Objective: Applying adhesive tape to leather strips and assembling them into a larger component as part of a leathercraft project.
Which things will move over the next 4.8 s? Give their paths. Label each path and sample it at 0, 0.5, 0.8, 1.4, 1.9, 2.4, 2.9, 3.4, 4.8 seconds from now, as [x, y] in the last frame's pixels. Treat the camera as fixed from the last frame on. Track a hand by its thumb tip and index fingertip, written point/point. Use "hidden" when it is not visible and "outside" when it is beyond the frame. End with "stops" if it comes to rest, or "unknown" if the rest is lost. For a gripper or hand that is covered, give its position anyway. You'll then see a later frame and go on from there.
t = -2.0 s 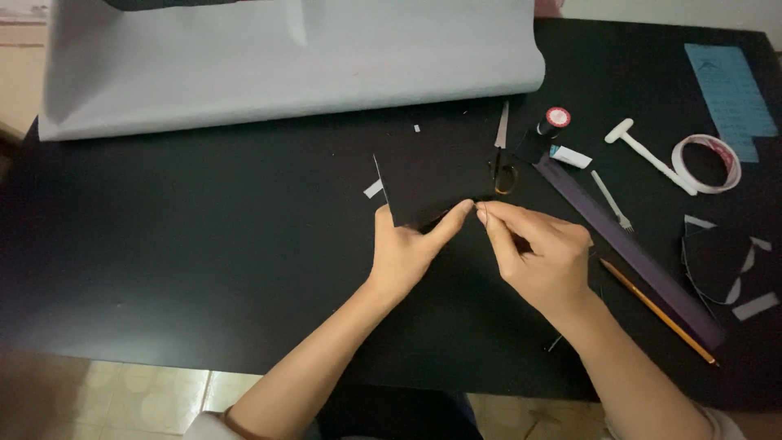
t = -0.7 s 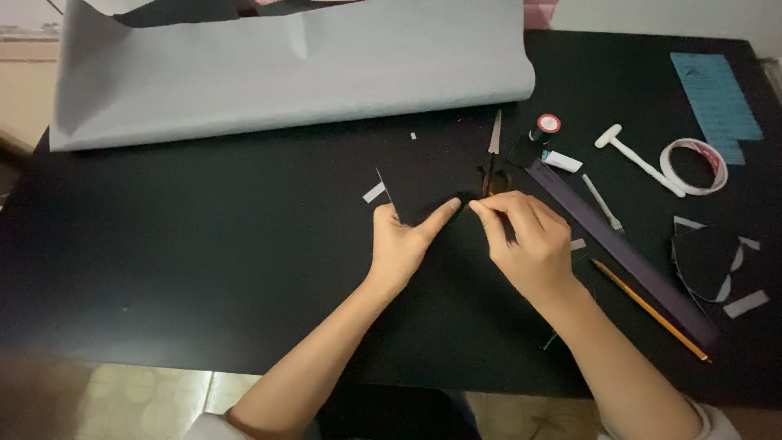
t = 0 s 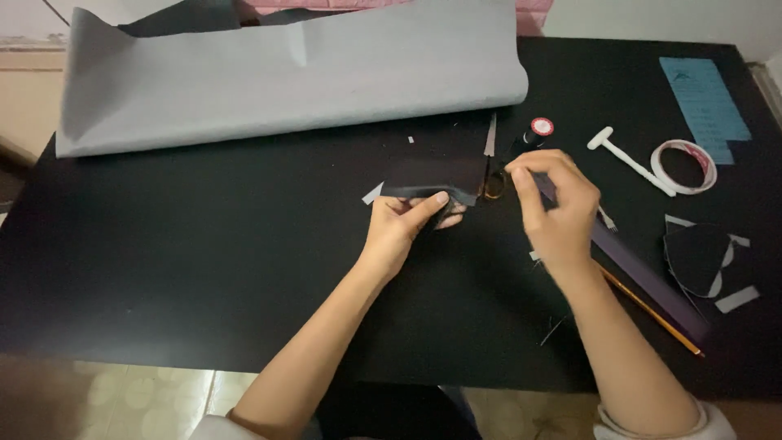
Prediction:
black leather piece with strap: [434, 181] [444, 192] [446, 194] [442, 189] [446, 193] [452, 195] [438, 184] [440, 189] [411, 167]
left hand: [448, 197]/[447, 194] [460, 208]/[459, 203] [464, 216]/[460, 203] [457, 211]/[451, 202] [468, 216]/[458, 207] [472, 224]/[457, 224] [459, 204]/[452, 201] [457, 210]/[449, 204] [434, 175]/[425, 174]
right hand: [517, 163]/[510, 170] [467, 209]/[462, 198] [468, 208]/[469, 201] [481, 191]/[472, 185] [480, 200]/[475, 190] [473, 204]/[476, 195] [531, 154]/[527, 163] [571, 138]/[566, 145] [431, 250]/[422, 259]

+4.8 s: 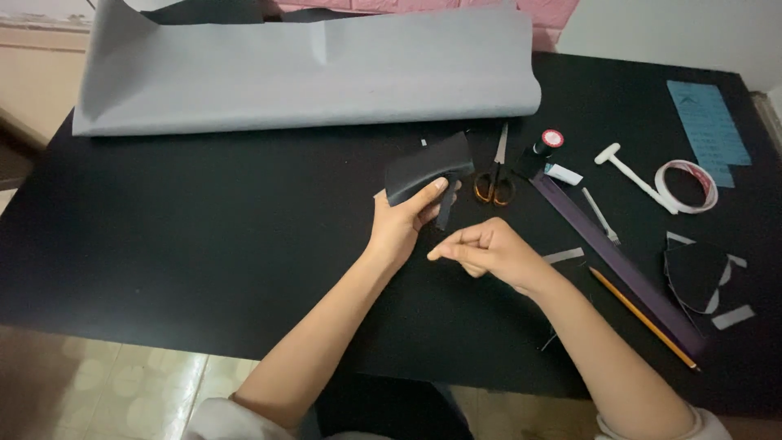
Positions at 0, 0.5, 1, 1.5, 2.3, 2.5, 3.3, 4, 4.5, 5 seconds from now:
black leather piece with strap: [429, 167] [405, 164] [392, 164] [388, 162] [455, 187] [450, 186] [431, 174] [434, 178] [444, 185] [453, 189]
left hand: [451, 176]/[441, 175] [435, 171]/[423, 171] [410, 171]/[412, 183] [402, 166]/[388, 194] [473, 208]/[466, 203] [469, 205]/[461, 196] [453, 193]/[440, 174] [456, 184]/[449, 183] [459, 196]/[456, 200] [471, 202]/[466, 204]
right hand: [443, 250]/[433, 258] [545, 164]/[534, 167] [639, 146]/[642, 149] [680, 151]/[672, 158] [499, 209]/[494, 203] [516, 193]/[504, 186] [525, 182]/[561, 201] [568, 165]/[541, 149] [484, 201]/[489, 196] [486, 205]/[489, 207]

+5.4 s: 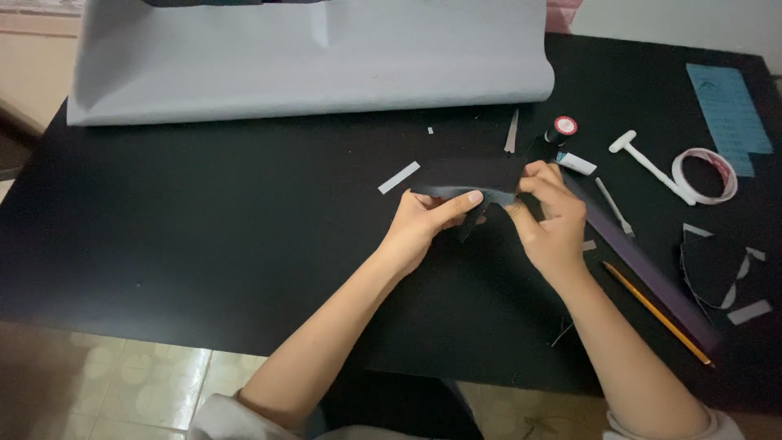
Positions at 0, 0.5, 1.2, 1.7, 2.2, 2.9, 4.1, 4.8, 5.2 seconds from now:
black leather piece with strap: [466, 181] [467, 183] [478, 183] [476, 184] [474, 184] [477, 188] [474, 185] [483, 186] [483, 191]
left hand: [485, 196]/[475, 201] [478, 200]/[474, 205] [486, 207]/[487, 198] [488, 203]/[486, 199] [485, 202]/[484, 195] [486, 203]/[485, 205] [485, 198]/[486, 192] [485, 203]/[486, 211] [481, 207]/[483, 217]
right hand: [500, 193]/[500, 198] [509, 192]/[504, 204] [524, 194]/[508, 209] [506, 193]/[496, 198] [514, 193]/[503, 205] [512, 196]/[503, 210] [498, 197]/[494, 194] stops

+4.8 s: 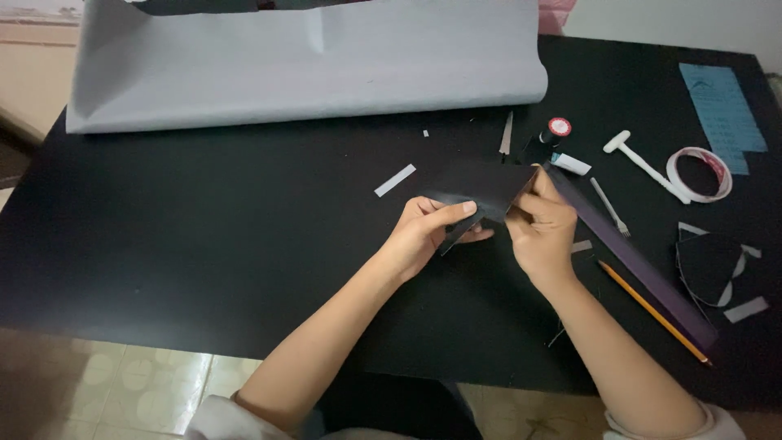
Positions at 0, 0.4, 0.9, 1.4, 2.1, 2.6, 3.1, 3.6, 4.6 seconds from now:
right hand: [493, 197]/[486, 194] [496, 199]/[489, 199] [499, 200]/[488, 202] [493, 200]/[485, 197] [490, 196]/[482, 197] [502, 202]/[485, 203] [502, 202]/[491, 209] [498, 200]/[490, 207] [507, 197]/[497, 214]

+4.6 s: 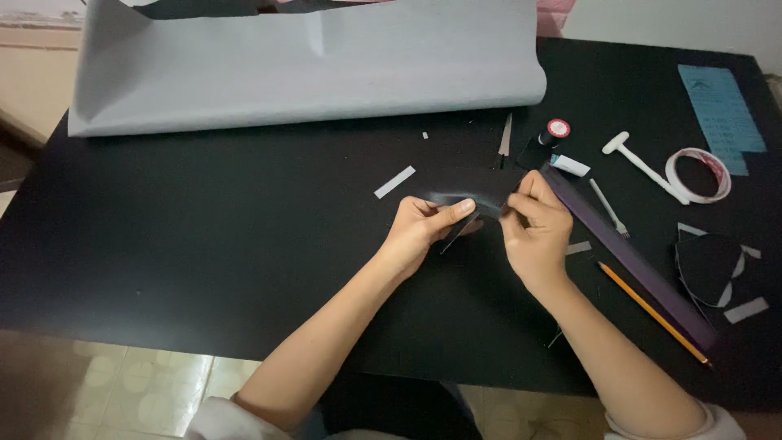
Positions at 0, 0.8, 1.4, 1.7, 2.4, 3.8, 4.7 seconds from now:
black leather piece with strap: [468, 188] [465, 186] [447, 177] [455, 181] [464, 184] [467, 189] [466, 190]
left hand: [481, 202]/[480, 206] [470, 203]/[464, 210] [463, 188]/[458, 192] [464, 196]/[459, 199] [477, 198]/[475, 202] [478, 205]/[474, 204] [480, 201]/[473, 209]
right hand: [505, 198]/[496, 215] [497, 198]/[486, 201] [491, 194]/[487, 192] [485, 199]/[481, 192] [483, 200]/[482, 195] [497, 197]/[494, 211] [495, 204]/[490, 204]

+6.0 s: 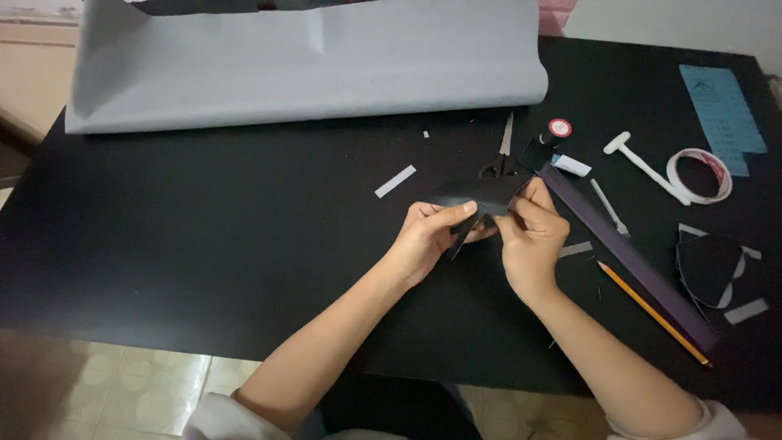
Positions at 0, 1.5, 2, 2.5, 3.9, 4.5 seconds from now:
black leather piece with strap: [478, 196] [483, 199] [481, 200] [470, 189] [455, 182] [425, 188]
left hand: [479, 206]/[482, 212] [476, 212]/[478, 223] [481, 209]/[481, 225] [482, 201]/[472, 216] [465, 195]/[457, 203] [454, 192]/[445, 206]
right hand: [492, 203]/[490, 198] [495, 208]/[489, 200] [498, 214]/[491, 205] [485, 203]/[481, 184] [479, 198]/[481, 193] [504, 181]/[501, 179]

